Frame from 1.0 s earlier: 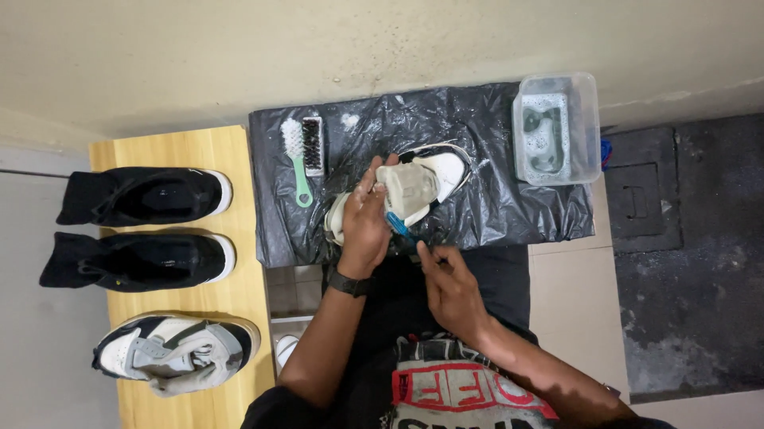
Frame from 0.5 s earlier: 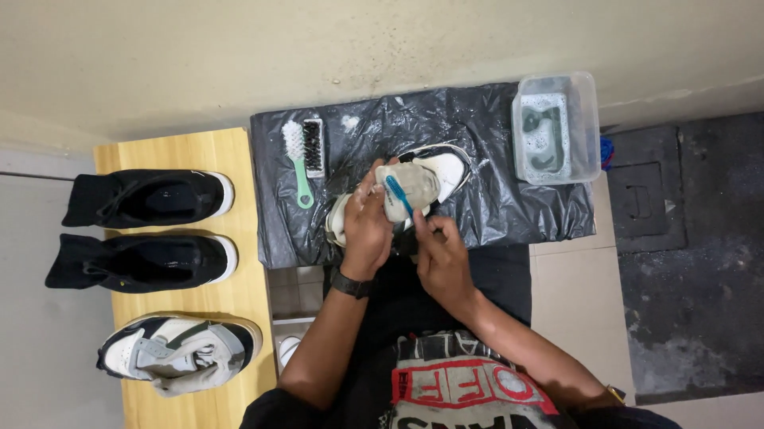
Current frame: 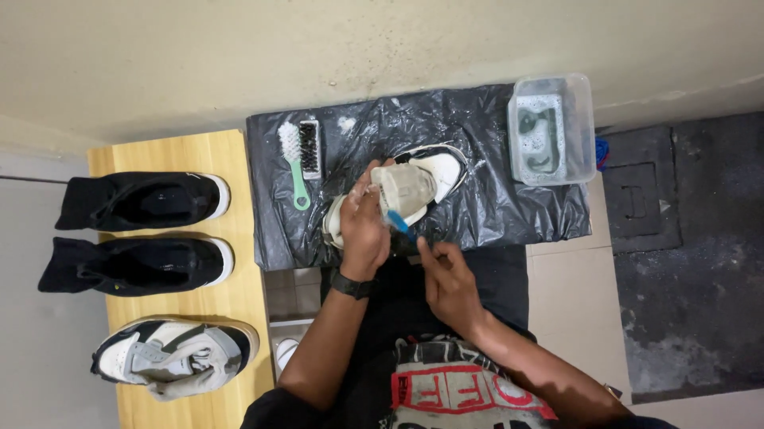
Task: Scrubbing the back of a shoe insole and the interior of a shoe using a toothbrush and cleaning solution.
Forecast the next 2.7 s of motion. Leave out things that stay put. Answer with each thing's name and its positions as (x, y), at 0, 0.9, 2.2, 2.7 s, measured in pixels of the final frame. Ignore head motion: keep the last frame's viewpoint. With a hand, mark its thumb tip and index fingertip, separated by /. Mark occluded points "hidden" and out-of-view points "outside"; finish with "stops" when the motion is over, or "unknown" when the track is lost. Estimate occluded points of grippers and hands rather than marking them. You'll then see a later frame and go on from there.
blue toothbrush: (405, 228) (536, 127) (427, 207) (427, 206)
left hand: (373, 187)/(372, 163) (384, 191)/(360, 155) (389, 201)/(377, 160) (386, 200)/(376, 161)
right hand: (432, 264)/(422, 239) (555, 164)/(546, 140) (441, 252)/(435, 225) (444, 248)/(443, 221)

